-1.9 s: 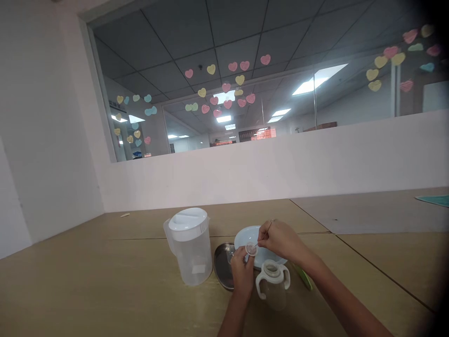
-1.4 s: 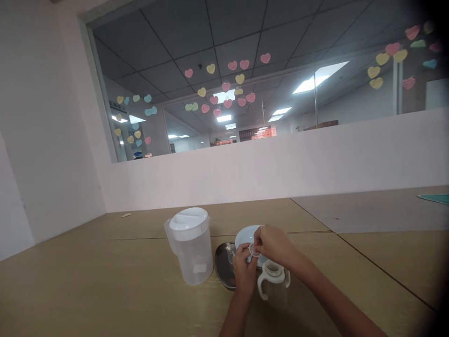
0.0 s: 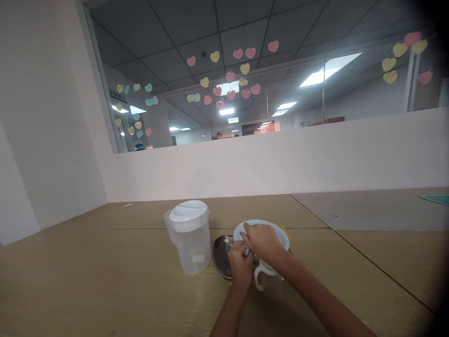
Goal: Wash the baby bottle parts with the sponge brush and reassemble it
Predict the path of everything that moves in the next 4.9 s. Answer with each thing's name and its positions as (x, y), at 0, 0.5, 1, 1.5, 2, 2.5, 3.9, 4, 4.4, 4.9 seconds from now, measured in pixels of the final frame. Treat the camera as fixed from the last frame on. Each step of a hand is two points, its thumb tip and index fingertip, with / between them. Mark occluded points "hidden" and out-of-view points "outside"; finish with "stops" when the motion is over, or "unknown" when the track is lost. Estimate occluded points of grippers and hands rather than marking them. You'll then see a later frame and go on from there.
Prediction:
clear bottle nipple with straw: (246, 252) (247, 252) (252, 245) (257, 247) (254, 248) (254, 248) (257, 236) (260, 238) (260, 233) (259, 223)
thin wire straw brush: hidden hidden hidden (268, 227) (284, 211) (270, 234) (251, 243) stops
white screw collar ring: hidden hidden hidden hidden hidden hidden hidden (242, 260) (242, 260) (236, 250)
left hand: (252, 246)/(256, 250) (251, 245)/(254, 252) (253, 246)/(256, 256) (259, 246)/(262, 246) (255, 246)/(258, 248) (256, 245)/(257, 249) (234, 245)/(242, 240) (231, 248)/(236, 241) (232, 254)/(235, 245) (235, 257)/(238, 246)
right hand: (245, 232)/(250, 236) (245, 230)/(253, 241) (249, 225)/(261, 242) (268, 206)/(282, 223) (296, 195)/(310, 211) (282, 224)/(286, 229) (259, 236)/(257, 241) (264, 241)/(263, 246) (262, 248)/(261, 252) (262, 225)/(258, 229)

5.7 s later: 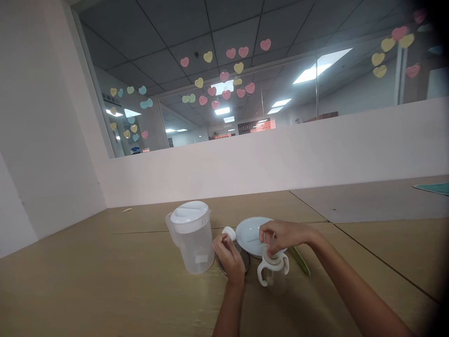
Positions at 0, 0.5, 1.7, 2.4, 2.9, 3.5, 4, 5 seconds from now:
white screw collar ring: (229, 233) (252, 235) (253, 229) (250, 234) (250, 230) (255, 229) (249, 234) (260, 222)
left hand: (228, 241)/(228, 236) (247, 246)/(250, 241) (248, 238)/(245, 231) (245, 241)/(245, 237) (244, 239)/(247, 242) (250, 242)/(243, 226) (246, 244)/(248, 238) (246, 241)/(243, 228)
right hand: (271, 257)/(264, 245) (255, 248)/(245, 232) (253, 239)/(253, 233) (251, 241)/(252, 238) (249, 236)/(246, 229) (255, 239)/(248, 227) (251, 244)/(242, 234) (260, 229)/(254, 218)

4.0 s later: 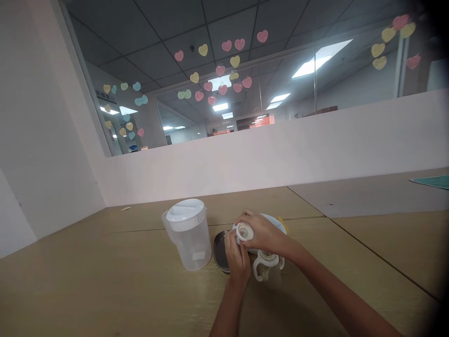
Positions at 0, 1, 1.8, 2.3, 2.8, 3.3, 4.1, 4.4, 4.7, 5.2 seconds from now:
white screw collar ring: (244, 231) (256, 220) (268, 251) stops
clear dome bottle cap: hidden hidden (228, 242) (228, 242) (228, 242) (228, 242) (228, 242) (228, 242) (228, 242) (236, 234)
left hand: (241, 241)/(244, 235) (241, 238)/(239, 225) (274, 265)/(256, 230) (274, 266)/(260, 233) (274, 267)/(257, 233) (273, 264)/(256, 233) (271, 271)/(265, 239) (229, 238)/(224, 227) (232, 245)/(230, 238) (240, 241)/(230, 232)
right hand: (246, 241)/(237, 231) (255, 226)/(250, 215) (269, 248)/(267, 245) (265, 247)/(268, 241) (274, 244)/(266, 250) (257, 242)/(263, 237) (266, 254)/(271, 242) (267, 255)/(270, 243) (269, 257)/(270, 242) (266, 262)/(271, 240)

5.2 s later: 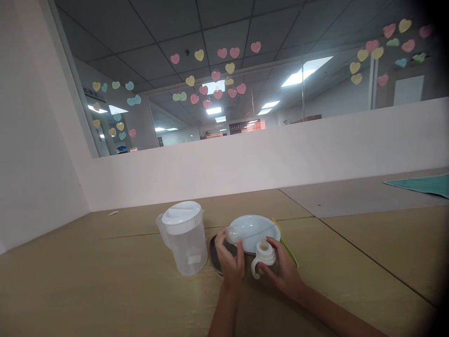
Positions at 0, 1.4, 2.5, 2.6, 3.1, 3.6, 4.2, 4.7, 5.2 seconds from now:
clear dome bottle cap: (234, 235) (261, 244) (263, 245) (263, 245) (263, 244) (263, 243) (279, 243) (271, 237) (247, 232)
left hand: (237, 242)/(227, 233) (263, 255)/(255, 236) (272, 264)/(247, 231) (273, 264)/(246, 231) (271, 260)/(251, 234) (271, 261)/(252, 234) (275, 263)/(262, 240) stops
right hand: (262, 262)/(267, 240) (261, 260)/(263, 236) (276, 262)/(269, 239) (275, 259)/(269, 237) (267, 254)/(262, 239) (268, 251)/(262, 239) (280, 250)/(281, 232) (277, 236)/(274, 223) (273, 243)/(263, 235)

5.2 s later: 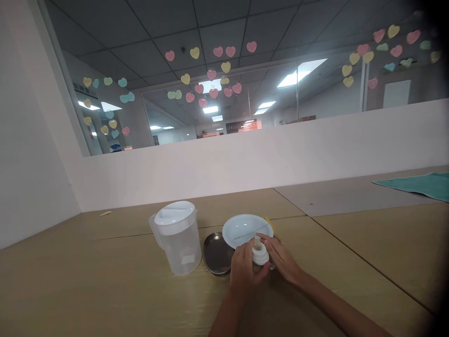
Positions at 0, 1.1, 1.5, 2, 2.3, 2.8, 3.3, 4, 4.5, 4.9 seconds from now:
clear bottle nipple with straw: (258, 243) (258, 243) (265, 244) (274, 245) (287, 234) (292, 228) (278, 229) stops
white screw collar ring: (260, 252) (259, 249) (264, 249) (271, 242) (283, 231) (287, 226) (275, 230) (269, 234) (270, 232) (273, 230)
right hand: (267, 242)/(257, 235) (263, 249)/(260, 230) (276, 236)/(271, 224) (265, 247)/(267, 233) (274, 235)/(281, 223) (278, 232)/(285, 218) (269, 234)/(271, 221) (267, 238)/(263, 231) (268, 237)/(271, 232) (273, 235)/(271, 226)

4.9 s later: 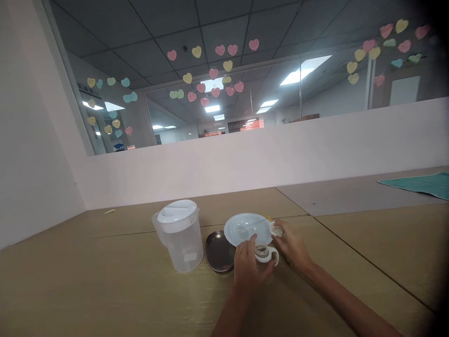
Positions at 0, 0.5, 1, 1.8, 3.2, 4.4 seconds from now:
clear plastic pitcher with white lid: (180, 236) (180, 236) (180, 234) (193, 227) (219, 224) (179, 229)
white screw collar ring: (275, 229) (271, 232) (267, 235) (254, 240) stops
left hand: (271, 260)/(257, 236) (276, 262)/(256, 236) (206, 235)/(181, 237) (207, 234)/(178, 235) (221, 241)/(196, 233) (201, 236)/(166, 247)
right hand: (274, 234)/(272, 225) (274, 237)/(265, 221) (267, 238)/(266, 227) (274, 233)/(270, 235) (271, 252)/(276, 262) (272, 250)/(274, 260)

